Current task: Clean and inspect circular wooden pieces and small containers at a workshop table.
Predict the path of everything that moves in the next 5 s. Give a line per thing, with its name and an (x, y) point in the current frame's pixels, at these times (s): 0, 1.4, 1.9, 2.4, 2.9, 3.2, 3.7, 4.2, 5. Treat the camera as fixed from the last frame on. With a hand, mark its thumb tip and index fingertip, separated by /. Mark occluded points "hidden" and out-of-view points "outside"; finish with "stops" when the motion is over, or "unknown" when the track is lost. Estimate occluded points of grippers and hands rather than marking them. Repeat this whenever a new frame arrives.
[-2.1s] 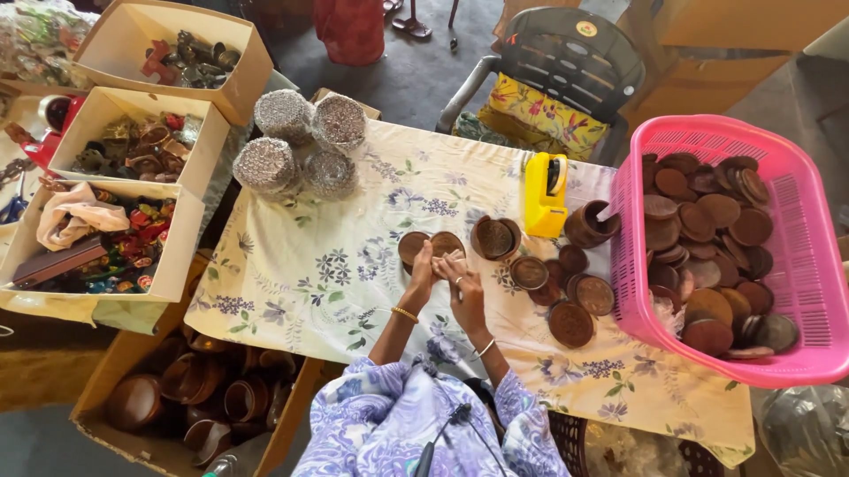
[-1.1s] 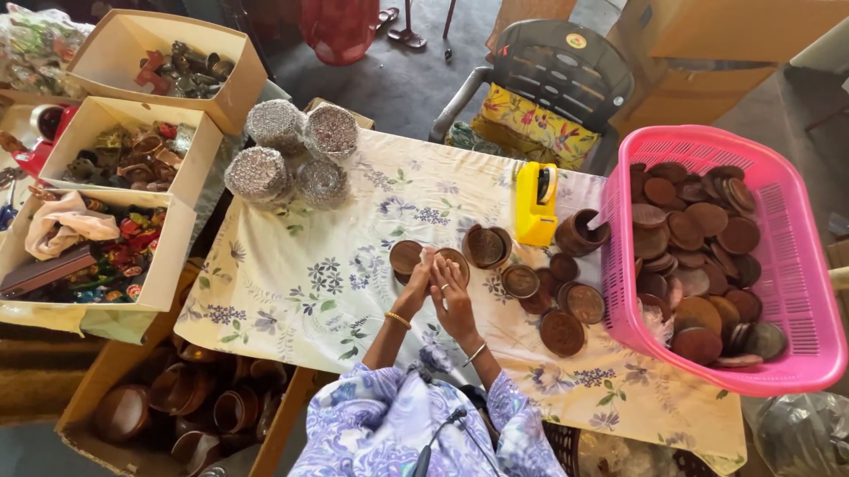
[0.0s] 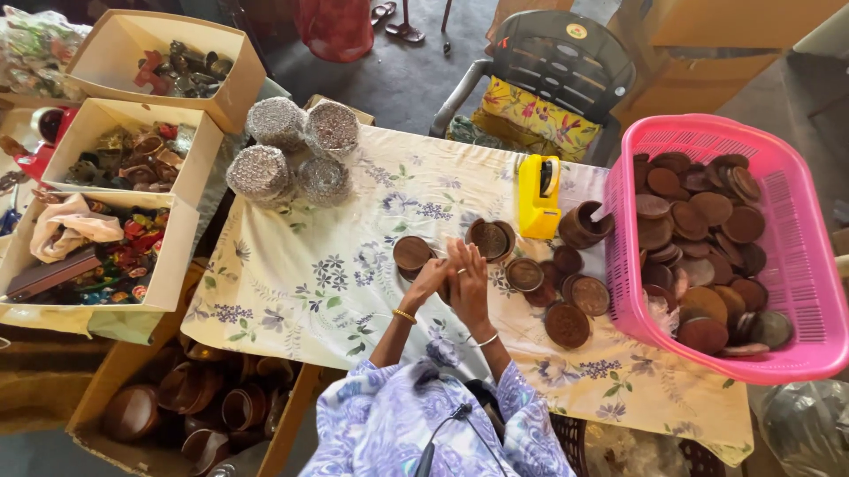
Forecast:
small pale wiping cloth: (455, 254) (462, 247) (464, 248) (446, 258) (465, 254) (462, 261) (476, 259) (475, 258) (472, 270)
brown wooden disc: (447, 276) (448, 256) (451, 259) (460, 254) (449, 255) (455, 264) (463, 273) (461, 272) (449, 270)
left hand: (449, 251)/(457, 265) (432, 242)/(463, 237) (442, 249)/(469, 242) (438, 251)/(472, 246) (434, 242)/(466, 242) (448, 251)/(475, 250) (454, 254)/(480, 252) (451, 254)/(474, 253) (440, 254)/(445, 259)
right hand: (450, 269)/(452, 244) (464, 268)/(468, 244) (451, 267)/(467, 237) (441, 271)/(435, 256) (457, 265)/(457, 242) (457, 270)/(470, 240) (471, 261)/(487, 240) (470, 263)/(485, 245) (467, 267)/(467, 263)

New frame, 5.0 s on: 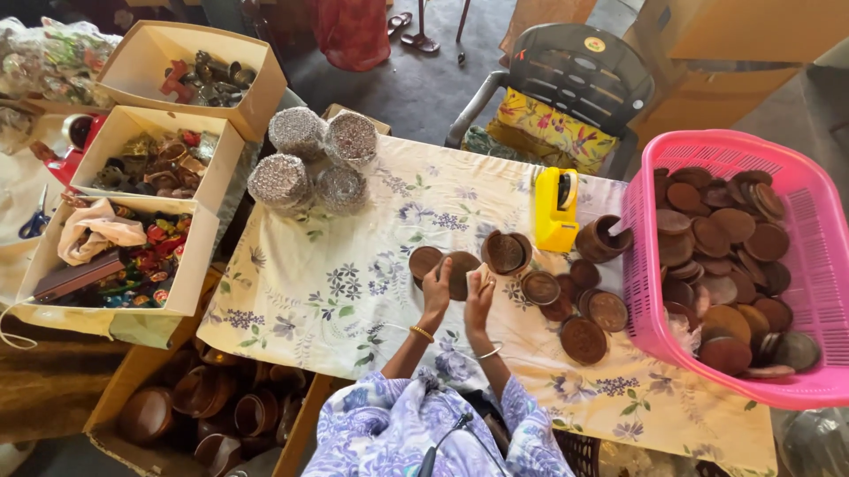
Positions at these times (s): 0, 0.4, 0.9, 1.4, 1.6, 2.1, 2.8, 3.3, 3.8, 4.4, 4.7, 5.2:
small pale wiping cloth: (483, 276) (487, 275) (466, 272) (474, 288) (474, 275) (473, 286) (476, 306) (477, 284) (486, 282) (483, 278) (480, 281) (464, 276)
brown wooden disc: (460, 276) (466, 282) (461, 302) (468, 313) (456, 280) (456, 298) (461, 319) (458, 284) (466, 281) (465, 281) (464, 292) (454, 291)
left hand: (451, 259)/(456, 264) (453, 258)/(456, 273) (465, 277)/(452, 293) (463, 284)/(457, 300) (452, 259)/(451, 277) (454, 275)/(455, 288) (459, 293)/(460, 308) (447, 267)/(450, 271) (452, 266)/(456, 273) (457, 265)/(457, 276) (461, 273)/(468, 284) (451, 262)/(475, 280)
right hand: (478, 272)/(478, 268) (487, 272)/(482, 274) (465, 276)/(471, 274) (474, 285)/(463, 282) (480, 267)/(469, 266) (476, 277)/(464, 289) (475, 297)/(463, 302) (481, 279)/(474, 273) (491, 278)/(483, 274) (489, 275)/(477, 276) (482, 276)/(483, 273) (455, 283)/(455, 257)

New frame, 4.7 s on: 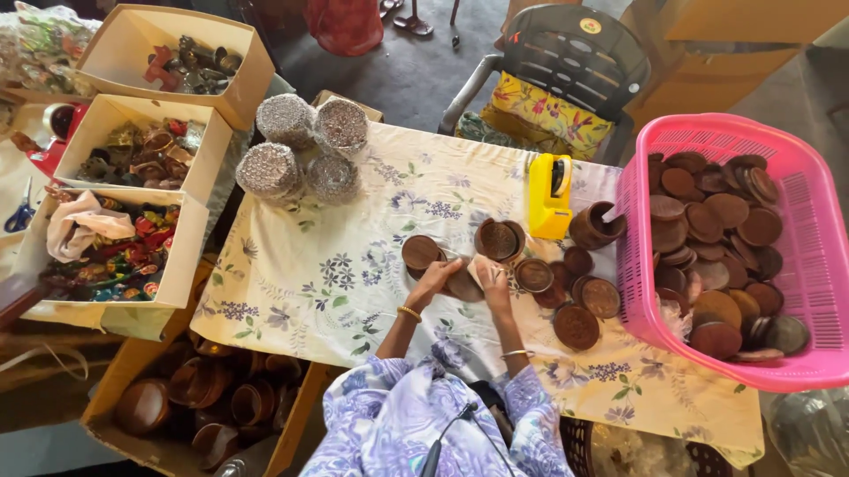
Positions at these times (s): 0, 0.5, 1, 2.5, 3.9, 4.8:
small pale wiping cloth: (480, 269) (465, 263) (460, 264) (442, 258) (499, 262) (598, 299)
brown wooden disc: (464, 280) (455, 279) (453, 275) (455, 254) (421, 255) (421, 255)
reddish wooden disc: (496, 240) (496, 240) (496, 240) (496, 240) (503, 243) (602, 295)
left hand: (461, 261)/(468, 272) (451, 250)/(475, 268) (443, 247)/(464, 260) (422, 239)/(455, 239) (403, 244)/(408, 240) (422, 249)/(428, 248)
right hand: (482, 264)/(483, 260) (455, 271)/(456, 245) (457, 266)/(468, 238) (438, 275)/(443, 247) (502, 265)/(501, 252) (580, 292)/(621, 302)

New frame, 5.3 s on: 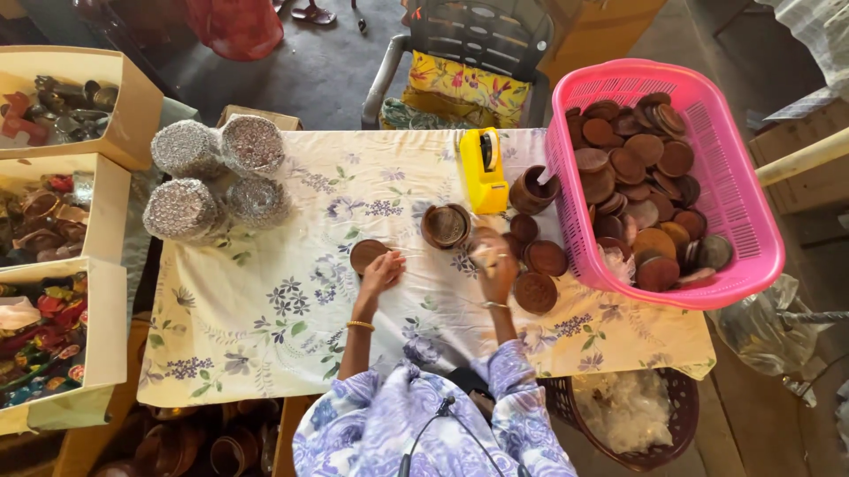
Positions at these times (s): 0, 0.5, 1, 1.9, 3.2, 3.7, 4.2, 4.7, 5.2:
small pale wiping cloth: (484, 258) (441, 252) (413, 262) (406, 253) (380, 261) (384, 260) (398, 256) (383, 260) (391, 258)
brown wooden disc: (488, 245) (395, 260) (405, 273) (399, 265) (386, 251) (384, 251) (386, 257) (390, 251) (394, 273)
left hand: (388, 252)/(398, 252) (370, 248)/(395, 246) (387, 250)/(420, 255) (375, 243)/(408, 245) (366, 244)/(378, 243) (364, 244)/(379, 244) (365, 239)/(393, 246) (358, 245)/(392, 243) (380, 247)/(397, 262)
right hand: (477, 255)/(487, 242) (424, 260)/(434, 252) (414, 268)/(411, 246) (408, 264)/(401, 244) (388, 283)/(375, 263) (395, 280)/(378, 264) (400, 267)/(398, 241) (388, 274)/(385, 250) (390, 271)/(384, 246)

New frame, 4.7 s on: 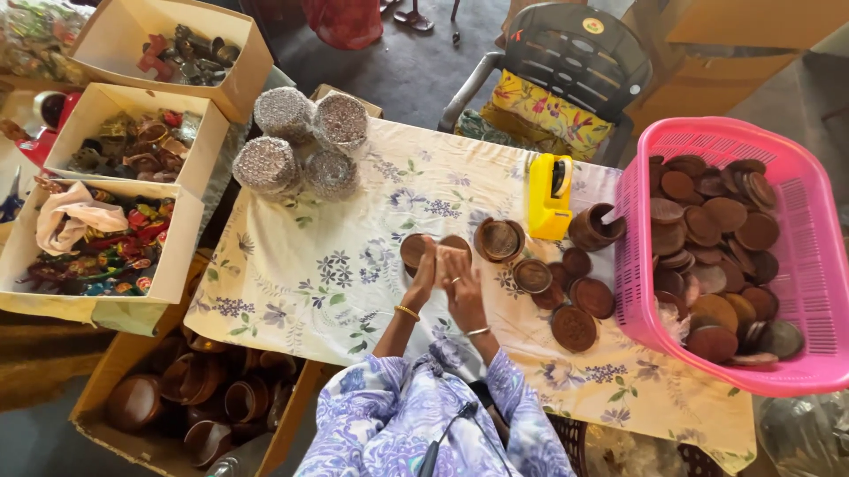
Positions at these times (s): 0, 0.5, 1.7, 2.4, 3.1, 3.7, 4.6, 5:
small pale wiping cloth: (448, 260) (456, 260) (462, 264) (476, 264) (470, 261) (469, 262) (477, 278) (472, 266)
brown wooden disc: (454, 253) (451, 276) (451, 253) (460, 255) (455, 252) (453, 254) (466, 294) (460, 254)
left hand: (426, 240)/(456, 247) (445, 247)/(455, 266) (440, 242)/(442, 241) (447, 245)/(450, 245) (443, 245)/(452, 261) (441, 243)/(452, 263) (467, 275)/(464, 296) (451, 248)/(458, 263)
right hand: (450, 274)/(452, 251) (452, 271)/(453, 247) (455, 280)/(469, 255) (463, 271)/(482, 252) (460, 272)/(477, 250) (468, 271)/(470, 252) (491, 276)/(477, 271) (462, 275)/(477, 252)

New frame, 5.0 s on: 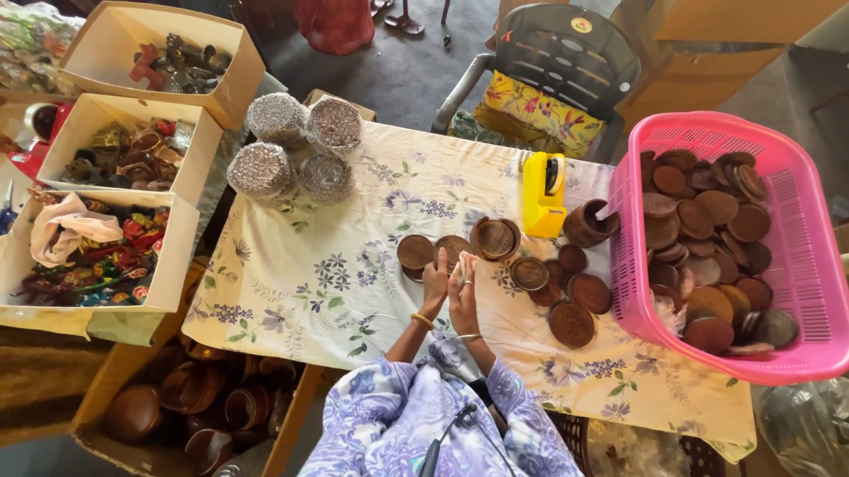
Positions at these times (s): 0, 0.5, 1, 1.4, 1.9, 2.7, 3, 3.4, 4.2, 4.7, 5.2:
small pale wiping cloth: (463, 266) (470, 277) (478, 281) (490, 288) (479, 288) (478, 292) (504, 288) (464, 290) (460, 251) (472, 253) (478, 240)
brown wooden disc: (414, 252) (414, 252) (414, 252) (414, 252) (417, 256) (409, 233) stops
brown wooden disc: (451, 254) (451, 274) (461, 274) (475, 303) (463, 289) (462, 293) hidden hidden hidden hidden hidden
dark wooden disc: hidden hidden (423, 271) (423, 271) (432, 276) (445, 284) (465, 278) (442, 278) stops
patterned wooden disc: hidden hidden hidden hidden hidden (419, 261) (419, 261) (422, 259) (470, 268) (475, 256) (468, 252)
left hand: (443, 249)/(450, 264) (449, 265)/(441, 290) (459, 263)/(457, 287) (475, 282)/(468, 303) (452, 270)/(443, 261) (444, 306)/(440, 291) (459, 295)/(457, 268) (421, 278)/(415, 252) (443, 268)/(448, 265) (455, 252)/(458, 249) (454, 232)/(492, 228)
right hand: (454, 275)/(468, 253) (474, 272)/(471, 255) (480, 275)/(468, 283) (496, 274)/(488, 275) (478, 281)/(474, 289) (476, 285)/(472, 290) (499, 282)/(508, 283) (459, 287)/(469, 284) (452, 263)/(462, 239) (460, 269)/(466, 245) (474, 250)/(482, 225)

